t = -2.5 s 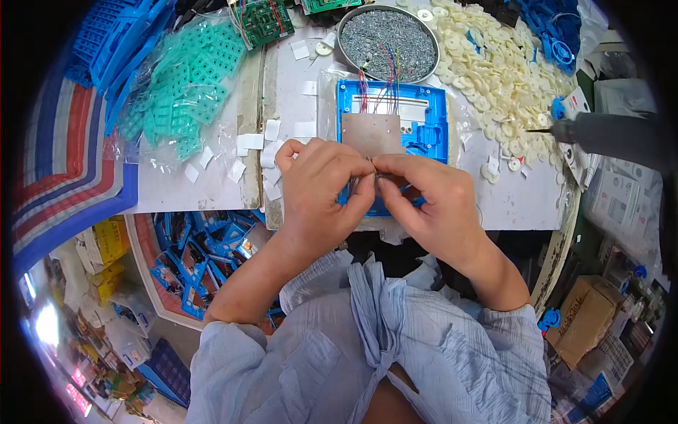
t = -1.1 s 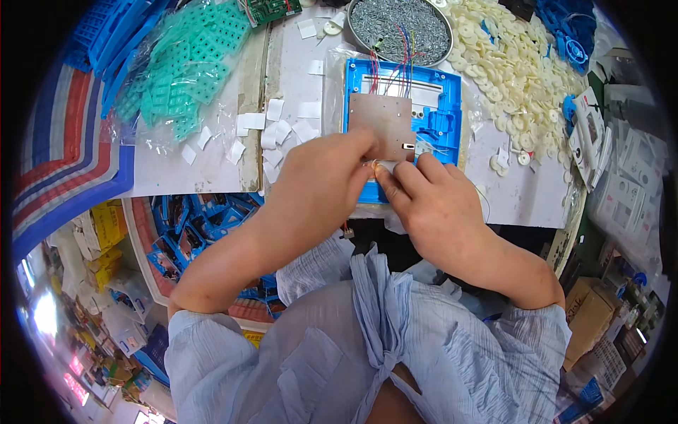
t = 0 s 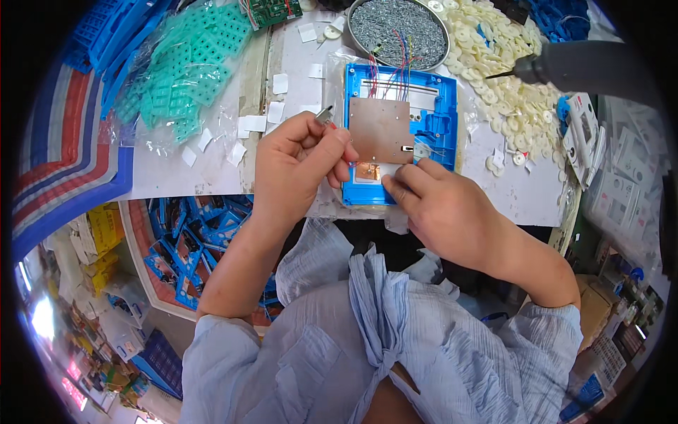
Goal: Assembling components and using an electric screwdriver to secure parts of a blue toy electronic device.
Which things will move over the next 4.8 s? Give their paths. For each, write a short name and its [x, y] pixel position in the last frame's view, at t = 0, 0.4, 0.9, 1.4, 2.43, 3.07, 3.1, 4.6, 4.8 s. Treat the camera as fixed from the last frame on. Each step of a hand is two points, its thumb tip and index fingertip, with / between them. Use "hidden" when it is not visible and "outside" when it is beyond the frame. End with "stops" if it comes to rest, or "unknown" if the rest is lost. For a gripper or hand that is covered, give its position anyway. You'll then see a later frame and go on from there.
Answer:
blue toy housing with brown circuit board: [400, 136] [400, 136] [400, 136] [400, 136] [400, 136] [400, 136] [400, 136] [391, 155] [388, 156]
loose red and black lead wires: hidden [377, 167] [432, 209] [426, 202] [431, 201] [457, 226] [457, 228] [422, 196] [422, 196]
left hand: [341, 134]/[340, 140] [378, 170]/[379, 162] [389, 195]/[414, 183] [390, 191]/[417, 177] [384, 222]/[427, 204] [406, 226]/[422, 210] [406, 226]/[421, 210] [383, 83]/[386, 73] [402, 92]/[407, 82]
right hand: [413, 213]/[384, 177] [409, 205]/[396, 165] [426, 227]/[425, 208] [432, 212]/[436, 203] [434, 208]/[436, 199] [445, 204]/[443, 206] [444, 205]/[443, 205] [387, 149]/[389, 142] [391, 159]/[385, 142]

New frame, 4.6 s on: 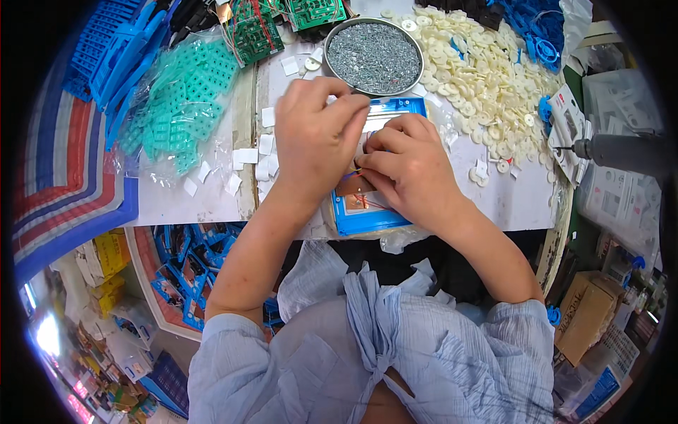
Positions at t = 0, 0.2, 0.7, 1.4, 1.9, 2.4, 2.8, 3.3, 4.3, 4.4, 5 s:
small metal contact switch with wires: hidden hidden [381, 103] hidden hidden hidden hidden hidden [374, 120] [375, 120] [373, 140]
left hand: [360, 110]/[361, 101] [378, 117]/[382, 107] [373, 114]/[378, 89] [384, 130]/[384, 124] [385, 150]/[381, 141] [392, 128]/[380, 118] [377, 127]/[372, 126] [374, 123]/[373, 117] [371, 130]/[361, 120] [371, 131]/[361, 121] [360, 146]/[361, 139]
right hand: [369, 173]/[370, 166] [373, 182]/[366, 165] [403, 120]/[405, 110] [407, 163]/[408, 154] [416, 162]/[418, 155] [399, 143]/[403, 133] [398, 144]/[397, 130] [415, 168]/[400, 145] [386, 130]/[387, 117] [385, 131]/[385, 119] [407, 137]/[381, 94]

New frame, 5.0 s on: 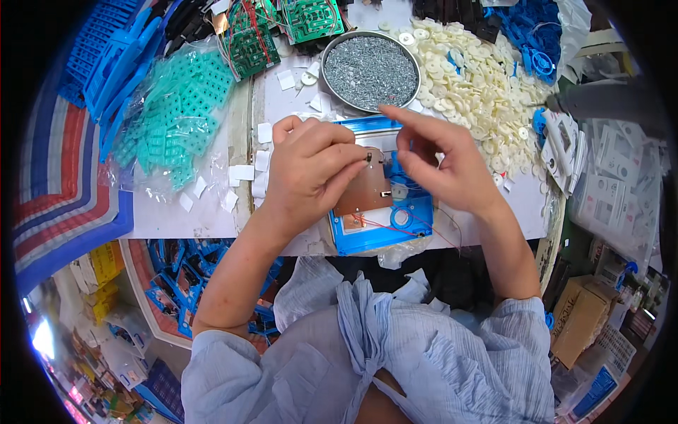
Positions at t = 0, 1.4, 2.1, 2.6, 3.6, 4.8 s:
black plastic slot mechanism: hidden [433, 75] [378, 173] [383, 171] [374, 170] [370, 171]
small metal contact switch with wires: [371, 158] [353, 157] hidden hidden hidden hidden
left hand: [358, 164]/[359, 158] [342, 166]/[343, 156] [349, 173]/[353, 165] [350, 174]/[346, 166] [343, 160]/[341, 152] [343, 151]/[350, 144]
right hand: [404, 155]/[380, 112] [440, 91]/[454, 45] [397, 194]/[402, 152] [395, 190]/[403, 154] [383, 190]/[380, 151] [378, 186]/[369, 155]

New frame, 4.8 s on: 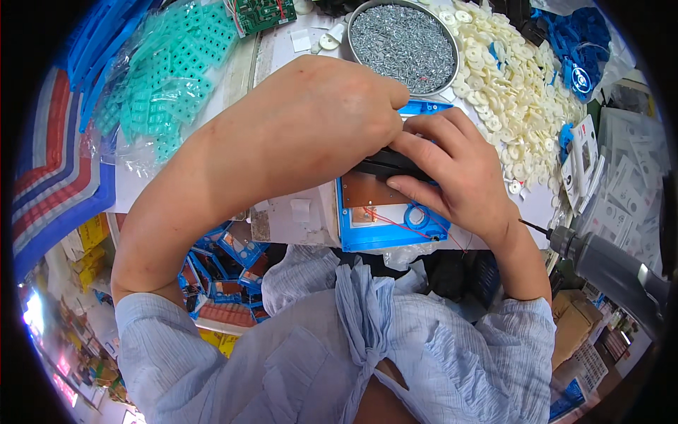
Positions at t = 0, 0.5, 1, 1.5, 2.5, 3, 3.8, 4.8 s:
black plastic slot mechanism: [392, 162] [388, 158] [385, 160] [384, 163] [401, 168] [401, 168] [381, 170] [373, 173]
gray electric screwdriver: [620, 276] [620, 276] [620, 276] [620, 276] [620, 167] [602, 275] [584, 224] [563, 206]
left hand: [364, 135]/[373, 127] [364, 144]/[353, 137] [371, 139]/[356, 130] [371, 124]/[361, 114] [429, 128]/[425, 116] [396, 187]/[411, 179] [366, 184]/[360, 161] [375, 186]/[363, 160]
right hand: [397, 179]/[394, 143] [418, 184]/[396, 150] [419, 183]/[398, 149] [410, 184]/[401, 137] [625, 203]/[612, 110] [587, 380]/[611, 299] [555, 282]/[533, 156] [347, 258]/[419, 168]

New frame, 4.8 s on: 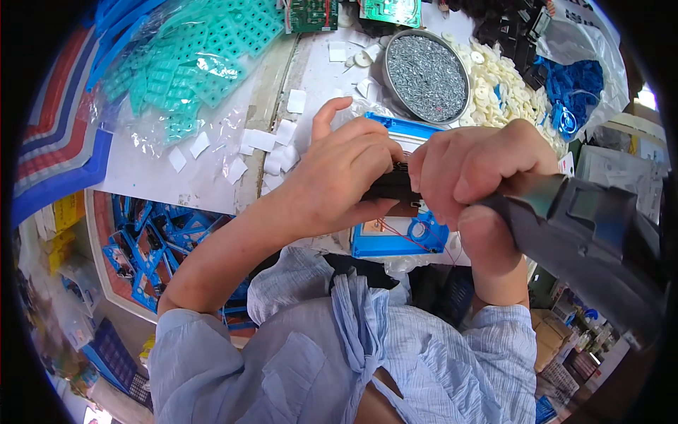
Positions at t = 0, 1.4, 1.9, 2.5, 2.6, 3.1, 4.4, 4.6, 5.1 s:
blue toy housing with brown circuit board: [400, 193] [400, 193] [400, 193] [400, 193] [400, 193] [400, 193] [400, 193] [406, 194] [167, 291]
black plastic slot mechanism: [392, 185] [416, 140] [413, 141] [421, 143] [421, 143] [421, 143] [435, 147] [430, 147] [152, 247]
gray electric screwdriver: [551, 223] [630, 221] [630, 221] [609, 141] [609, 149] [601, 173] [568, 141] [568, 129] [614, 235]
left hand: [387, 198]/[387, 172] [392, 192]/[399, 139] [388, 193]/[400, 146] [436, 92]/[431, 81] [433, 92]/[429, 80] [441, 91]/[426, 83] [424, 163]/[431, 147] [421, 159]/[437, 127] [153, 268]/[151, 233]
right hand: [447, 238]/[472, 182] [437, 159]/[439, 125] [431, 163]/[436, 137] [628, 170]/[604, 59] [613, 158]/[597, 84] [585, 175]/[590, 131] [493, 112]/[511, 115] [506, 111]/[517, 100] [563, 108]/[562, 90]

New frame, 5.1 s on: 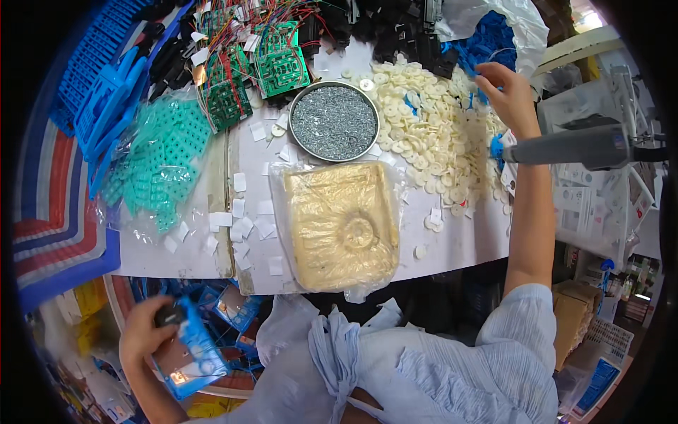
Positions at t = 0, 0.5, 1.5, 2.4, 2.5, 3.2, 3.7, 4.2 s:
blue toy housing with brown circuit board: [189, 350] [197, 335] hidden hidden hidden hidden hidden hidden
blue plastic ring piece: hidden [488, 85] [365, 286] [360, 232] [362, 232] [356, 238] stops
empty blue toy housing: hidden hidden hidden hidden hidden [96, 104] [89, 115] [269, 130]
white printed faceplate: hidden hidden hidden hidden hidden hidden [586, 268] [281, 189]
left hand: [173, 330]/[167, 303] [197, 338]/[193, 339] [356, 288]/[357, 276] [340, 279]/[349, 246] [341, 278]/[353, 245] [123, 125]/[109, 117] [67, 119]/[71, 121] [245, 195]/[228, 166]
right hand: [485, 80]/[478, 63] [494, 89]/[485, 75] [376, 282]/[369, 267] [455, 203]/[458, 194] [501, 191]/[508, 179] [552, 128]/[568, 114] [598, 215]/[595, 220] [331, 168]/[324, 153]

